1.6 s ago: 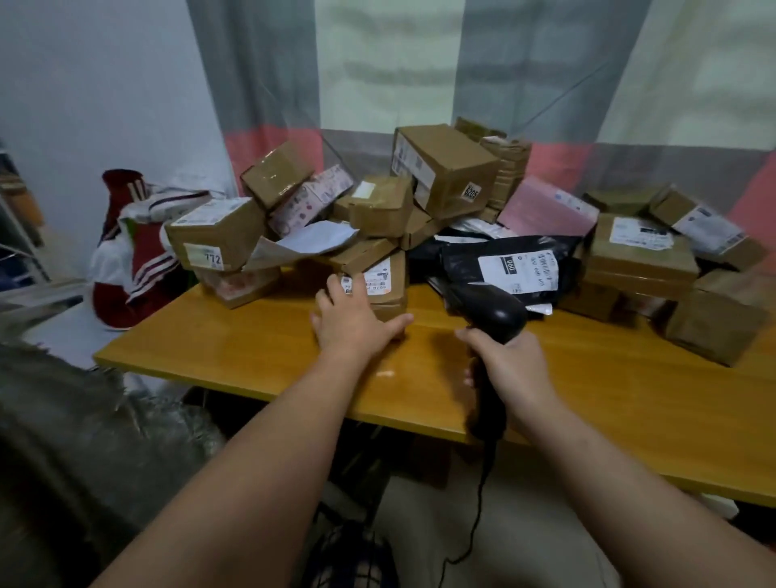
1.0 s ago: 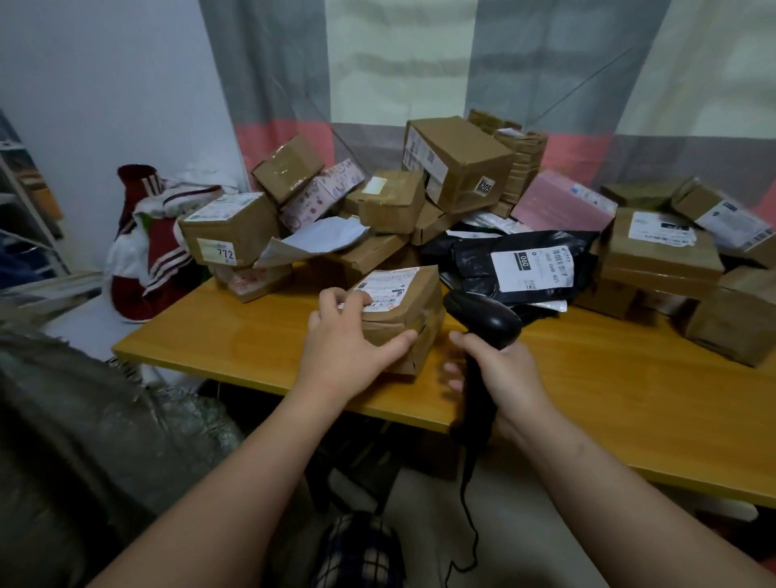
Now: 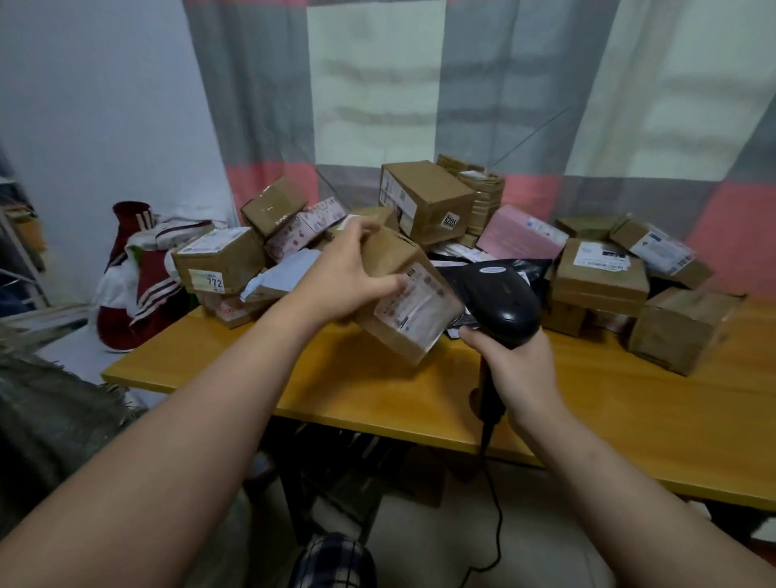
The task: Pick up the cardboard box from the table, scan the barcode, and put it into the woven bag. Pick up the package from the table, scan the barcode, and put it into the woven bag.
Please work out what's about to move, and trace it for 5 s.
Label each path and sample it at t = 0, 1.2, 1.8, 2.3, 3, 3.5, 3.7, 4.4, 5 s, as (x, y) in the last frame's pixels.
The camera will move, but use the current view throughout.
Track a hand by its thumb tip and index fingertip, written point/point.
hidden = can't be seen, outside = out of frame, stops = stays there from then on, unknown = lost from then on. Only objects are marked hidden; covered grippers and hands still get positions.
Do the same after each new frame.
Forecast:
black barcode scanner: (497, 325) (494, 362) (487, 367) (322, 408) (206, 515) (234, 501) (239, 487) (420, 382) (575, 356)
taped cardboard box with large label: (404, 295) (403, 319) (395, 322) (191, 418) (60, 553) outside outside stops
black plastic mailer package: (515, 274) (515, 274) (515, 274) (515, 274) (515, 274) (515, 274) (515, 274) (515, 274) (505, 288)
left hand: (409, 277)/(380, 219) (392, 322)/(363, 302) (392, 324)/(362, 301) (255, 435)/(181, 389) (124, 563)/(24, 572) outside (142, 554)/(91, 550) (334, 381)/(321, 355) (451, 316)/(458, 293)
right hand: (454, 328)/(481, 289) (456, 365)/(467, 361) (451, 375)/(466, 378) (293, 441)/(303, 430) (185, 554)/(193, 528) (227, 530)/(226, 510) (234, 512)/(236, 506) (392, 394)/(401, 388) (546, 340)/(551, 340)

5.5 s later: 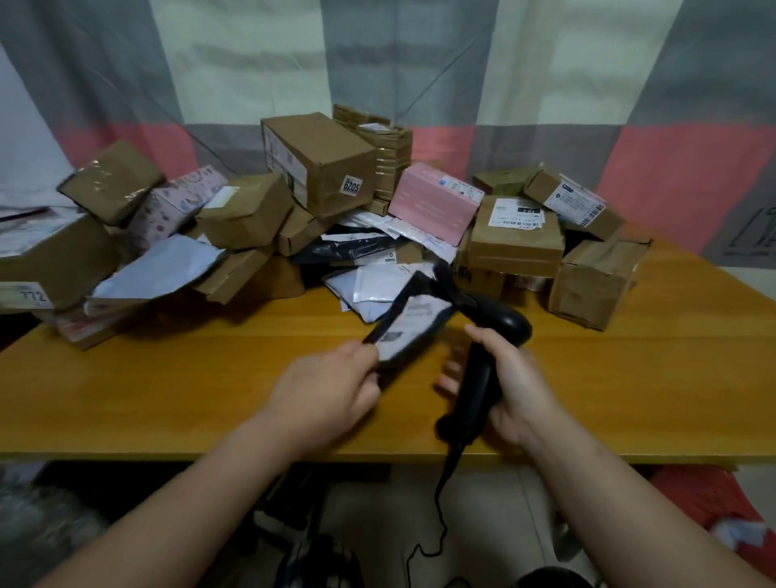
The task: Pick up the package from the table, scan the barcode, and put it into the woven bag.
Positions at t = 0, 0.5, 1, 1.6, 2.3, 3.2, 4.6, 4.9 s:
black barcode scanner: (483, 358) (479, 353) (460, 365) (451, 366) (155, 490) outside (318, 326) (374, 324)
black plastic mailer package: (410, 325) (417, 365) (353, 317) (356, 314) outside outside hidden hidden
pale blue plastic mailer package: (158, 270) (158, 270) (158, 270) (158, 270) (158, 270) (158, 270) (216, 349) (288, 371)
left hand: (385, 377)/(374, 379) (402, 390)/(389, 375) (326, 355)/(323, 348) (329, 348)/(325, 344) (7, 575)/outside outside (146, 284)/(148, 296) (236, 303)/(232, 308)
right hand: (457, 328)/(455, 327) (439, 353)/(459, 333) (422, 376)/(433, 390) (413, 368)/(419, 388) (122, 547)/(138, 522) outside (276, 326)/(288, 325) (322, 349)/(327, 339)

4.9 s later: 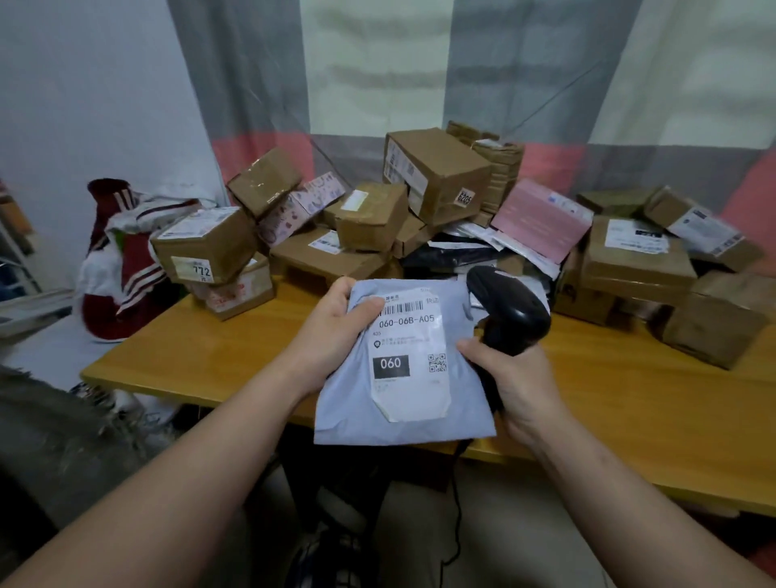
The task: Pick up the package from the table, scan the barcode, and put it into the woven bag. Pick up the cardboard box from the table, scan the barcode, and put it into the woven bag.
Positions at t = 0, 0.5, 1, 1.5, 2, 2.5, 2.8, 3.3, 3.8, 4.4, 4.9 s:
black barcode scanner: (507, 327) (590, 323) (538, 387) (538, 385) (339, 433) (145, 526) (190, 516) (221, 459) (496, 317) outside (743, 331)
pale blue plastic mailer package: (404, 361) (460, 319) (426, 332) (429, 330) (246, 402) outside outside hidden hidden hidden hidden
flat cardboard box labeled 122: (638, 256) (638, 256) (638, 256) (638, 256) (638, 256) (638, 256) (638, 256) (638, 256) (638, 256) (638, 254) (598, 300)
left hand: (382, 294)/(375, 298) (436, 326)/(434, 321) (424, 338)/(419, 332) (424, 336)/(420, 327) (242, 428)/(238, 418) outside outside (122, 499)/(109, 481) (393, 313)/(385, 285) (621, 280)/(652, 243) (554, 355)/(588, 306)
right hand: (453, 345)/(460, 336) (546, 329)/(566, 312) (497, 396)/(519, 413) (498, 391)/(523, 417) (312, 472)/(321, 457) (140, 569)/(137, 549) (180, 554)/(196, 524) (205, 492)/(210, 471) (454, 314)/(464, 316) (741, 305)/(747, 314) (698, 299)/(699, 294)

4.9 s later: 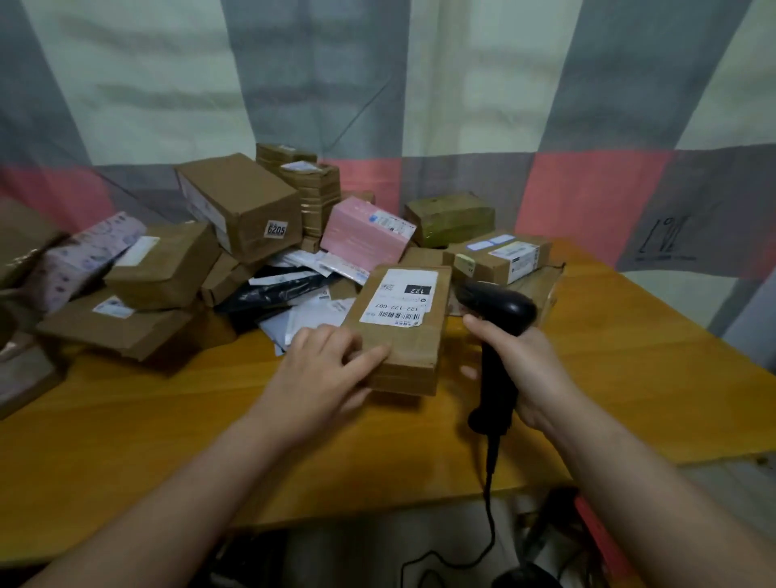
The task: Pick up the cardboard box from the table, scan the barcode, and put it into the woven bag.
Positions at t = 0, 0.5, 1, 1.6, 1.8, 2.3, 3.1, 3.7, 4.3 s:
black barcode scanner: (498, 339) (457, 378) (436, 382) (352, 418) (354, 409) (349, 400) (360, 399) (317, 418) outside
flat cardboard box labeled 122: (398, 325) (373, 385) (357, 416) (291, 426) (281, 388) (292, 339) (291, 338) (258, 336) outside
left hand: (361, 394)/(378, 341) (292, 401)/(310, 377) (304, 447)/(337, 416) (270, 417)/(259, 411) (245, 387)/(224, 384) (267, 370)/(252, 347) (267, 365)/(252, 344) (235, 380)/(217, 354) outside
right hand: (461, 317)/(468, 309) (422, 377)/(427, 366) (401, 386)/(405, 376) (308, 431)/(320, 413) (316, 420)/(325, 404) (309, 411)/(321, 385) (327, 409)/(344, 421) (275, 438)/(293, 416) outside

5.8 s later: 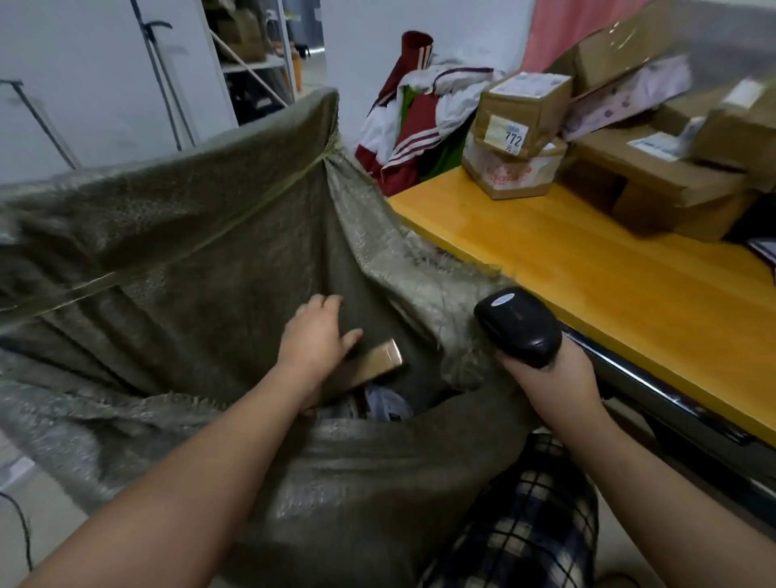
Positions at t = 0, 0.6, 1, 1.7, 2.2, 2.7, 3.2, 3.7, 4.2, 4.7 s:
black barcode scanner: (519, 329) (641, 189) (658, 198) outside outside outside outside (648, 338) (406, 343) (433, 351)
cardboard box with 772 sticker: (523, 113) (522, 111) (529, 116) (704, 314) outside outside outside (512, 281) (310, 347) (341, 354)
left hand: (359, 325)/(339, 297) (550, 146)/(503, 81) (550, 135)/(507, 84) (715, 263)/(687, 277) outside outside/(773, 243) outside (551, 346)/(476, 263) (320, 363)/(272, 326) (334, 354)/(316, 328)
right hand: (494, 345)/(512, 324) (611, 155)/(614, 168) (630, 167)/(633, 174) outside outside outside outside (608, 374)/(637, 348) (395, 367)/(402, 311) (427, 374)/(431, 355)

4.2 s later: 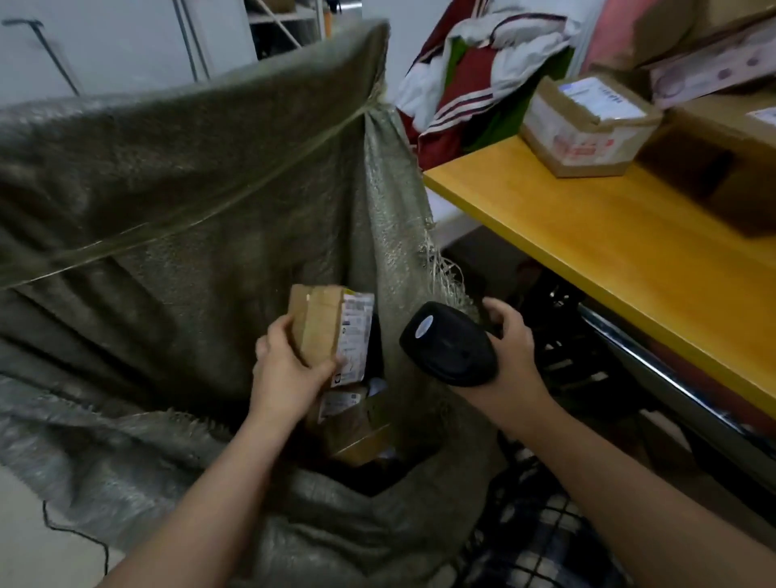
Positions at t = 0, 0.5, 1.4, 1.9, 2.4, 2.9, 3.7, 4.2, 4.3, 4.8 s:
black barcode scanner: (449, 347) (472, 352) outside outside outside outside outside outside outside outside
cardboard box with 772 sticker: (331, 335) (362, 341) hidden hidden hidden hidden hidden hidden hidden hidden
left hand: (342, 357)/(290, 309) (356, 343)/(339, 313) outside outside outside outside outside outside outside outside
right hand: (431, 371)/(450, 310) (462, 377)/(471, 357) outside outside outside outside outside outside outside outside

